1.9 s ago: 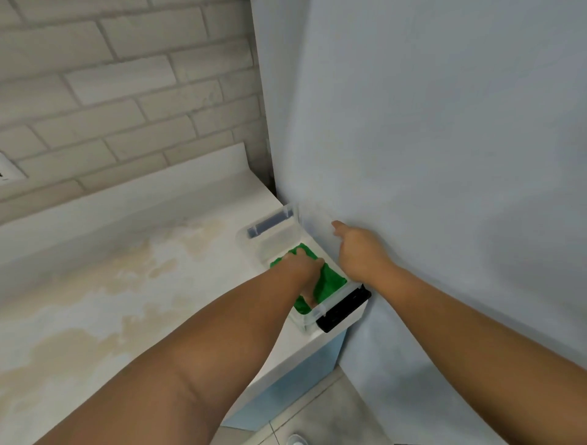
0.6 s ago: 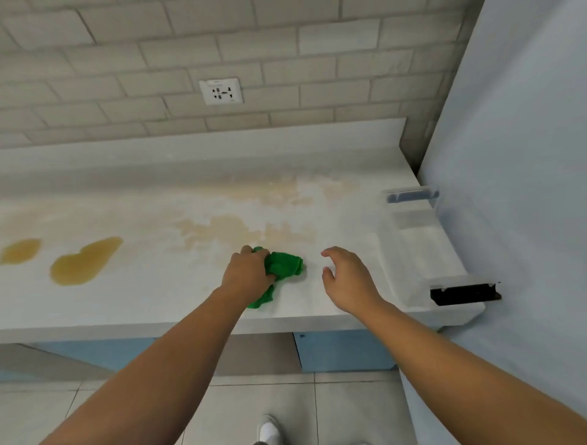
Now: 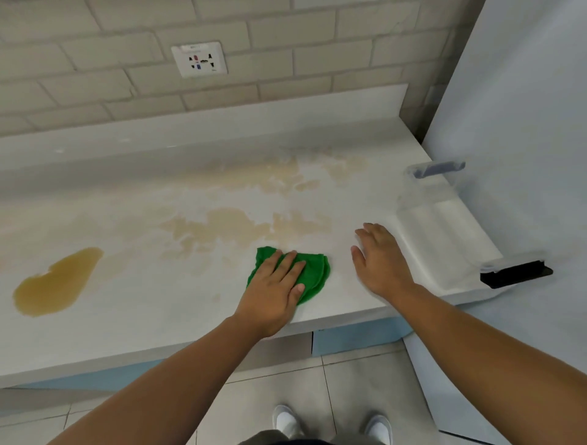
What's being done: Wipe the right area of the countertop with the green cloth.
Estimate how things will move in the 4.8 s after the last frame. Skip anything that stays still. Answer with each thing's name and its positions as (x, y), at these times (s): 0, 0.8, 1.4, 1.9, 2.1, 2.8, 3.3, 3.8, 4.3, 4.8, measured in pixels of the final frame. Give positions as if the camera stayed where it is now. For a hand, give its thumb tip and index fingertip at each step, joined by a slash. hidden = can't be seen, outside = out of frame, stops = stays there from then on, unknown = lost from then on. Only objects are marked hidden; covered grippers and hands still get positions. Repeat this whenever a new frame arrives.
green cloth: (290, 273) (264, 243) (273, 248) (267, 248) (273, 225) (289, 217) (282, 227) (311, 237) (346, 220) (330, 211)
left hand: (300, 281)/(299, 260) (285, 249)/(277, 226) (289, 252)/(289, 229) (286, 255)/(287, 234) (298, 225)/(288, 206) (315, 218)/(306, 199) (302, 231)/(302, 212) (330, 250)/(335, 232) (368, 227)/(365, 209) (351, 212)/(344, 194)
right hand: (356, 249)/(360, 235) (352, 245)/(363, 228) (352, 245)/(362, 228) (353, 244)/(361, 229) (352, 243)/(361, 228) (352, 244)/(361, 227) (352, 244)/(363, 225) (355, 245)/(368, 225) (369, 256)/(377, 239) (370, 264)/(377, 243)

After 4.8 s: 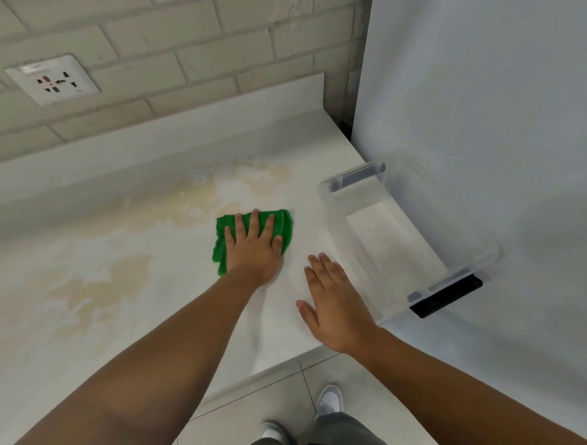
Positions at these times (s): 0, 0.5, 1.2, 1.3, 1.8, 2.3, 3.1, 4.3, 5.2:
green cloth: (253, 238) (215, 249) (205, 216) (220, 207) (205, 201) (217, 217) (225, 192) (254, 194) (249, 185)
left hand: (276, 235)/(268, 214) (237, 250)/(235, 228) (225, 213)/(222, 195) (241, 205)/(236, 188) (222, 199)/(223, 183) (232, 223)/(243, 205) (244, 191)/(243, 174) (277, 203)/(289, 187) (276, 186)/(280, 169)
right hand: (300, 298)/(308, 267) (290, 283)/(299, 257) (270, 231)/(286, 217) (274, 227)/(289, 213) (276, 222)/(296, 207) (275, 219)/(296, 203) (255, 227)/(296, 199) (275, 255)/(298, 223) (269, 256)/(298, 223)

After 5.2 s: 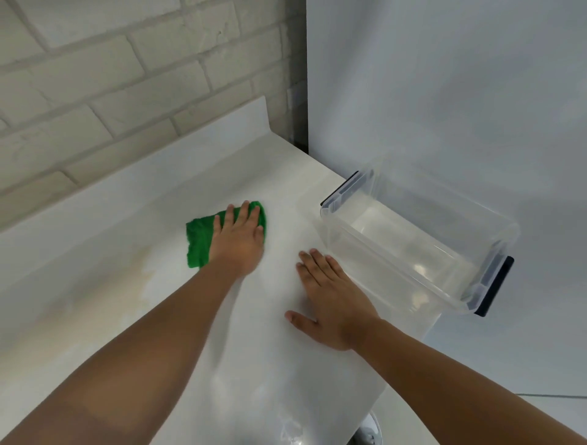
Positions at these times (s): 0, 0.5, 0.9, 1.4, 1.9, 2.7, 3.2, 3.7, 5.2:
green cloth: (226, 234) (212, 264) (219, 286) (208, 266) (175, 249) (175, 217) (195, 204) (178, 207) (187, 272)
left hand: (258, 225)/(254, 205) (246, 260)/(248, 234) (255, 282)/(255, 253) (241, 255)/(234, 231) (207, 232)/(195, 214) (206, 203)/(194, 184) (220, 199)/(213, 181) (204, 198)/(194, 183) (214, 267)/(211, 243)
right hand: (288, 309)/(300, 259) (291, 307)/(299, 259) (291, 308)/(299, 259) (255, 260)/(263, 226) (244, 249)/(250, 219) (243, 223)/(254, 196) stops

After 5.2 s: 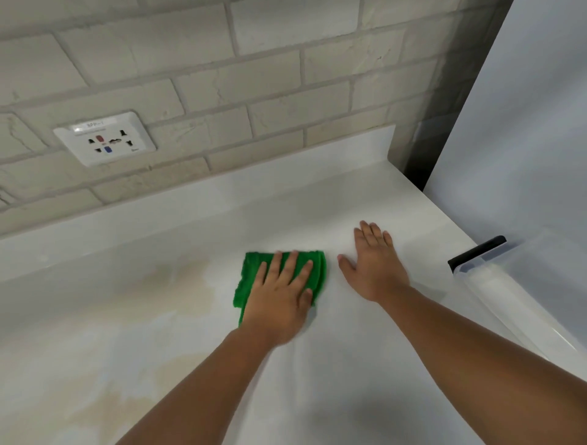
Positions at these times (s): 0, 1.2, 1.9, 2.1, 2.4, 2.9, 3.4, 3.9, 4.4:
green cloth: (279, 282) (232, 315) (215, 340) (201, 308) (262, 334) (243, 345) (293, 426) (299, 270) (371, 355)
left hand: (307, 288)/(307, 260) (263, 315)/(260, 283) (244, 349)/(245, 313) (230, 301)/(222, 275) (296, 336)/(290, 301) (283, 337)/(268, 304) (330, 441)/(324, 385) (332, 270)/(319, 246) (413, 369)/(403, 326)
right hand: (343, 254)/(359, 227) (296, 300)/(301, 268) (297, 303)/(303, 268) (300, 297)/(305, 263) (339, 343)/(334, 309) (411, 432)/(409, 363) (416, 438)/(414, 367) (415, 430)/(415, 363) (425, 439)/(437, 355)

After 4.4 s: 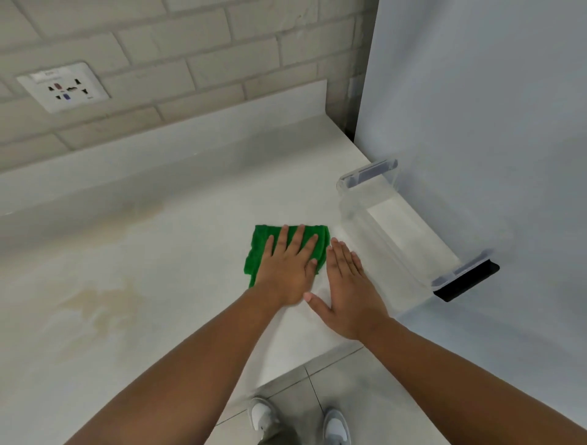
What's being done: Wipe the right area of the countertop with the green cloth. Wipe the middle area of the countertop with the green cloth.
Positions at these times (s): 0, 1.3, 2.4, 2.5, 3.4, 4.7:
green cloth: (287, 252) (247, 336) (146, 383) (145, 400) (186, 341) (242, 334)
left hand: (314, 258)/(313, 232) (96, 433)/(96, 407) outside/(40, 419) outside/(39, 420) outside/(46, 418) outside/(43, 418)
right hand: (307, 289)/(330, 246) (206, 362)/(231, 301) (114, 409)/(121, 362) (120, 425)/(124, 380) (158, 357)/(168, 314) (217, 346)/(228, 304)

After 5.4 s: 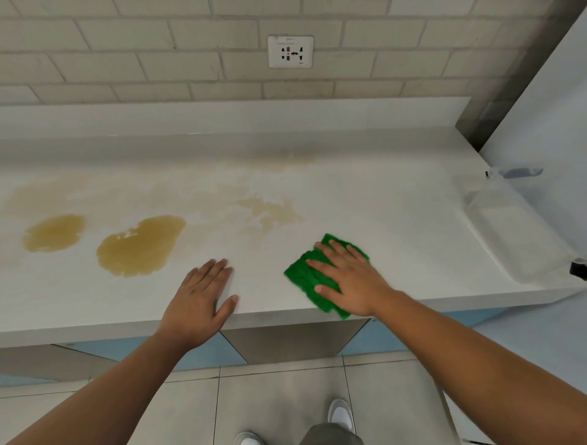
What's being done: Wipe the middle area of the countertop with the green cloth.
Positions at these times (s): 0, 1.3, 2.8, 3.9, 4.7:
green cloth: (328, 273) (314, 216) (290, 239) (216, 261) (213, 245)
left hand: (233, 295)/(228, 267) (243, 285)/(227, 260) (254, 261)/(240, 245) (241, 247)/(222, 231) (242, 235)/(236, 216)
right hand: (317, 287)/(310, 258) (303, 230)/(291, 209) (276, 256)/(263, 227) (327, 249)/(327, 229) (321, 252)/(328, 227)

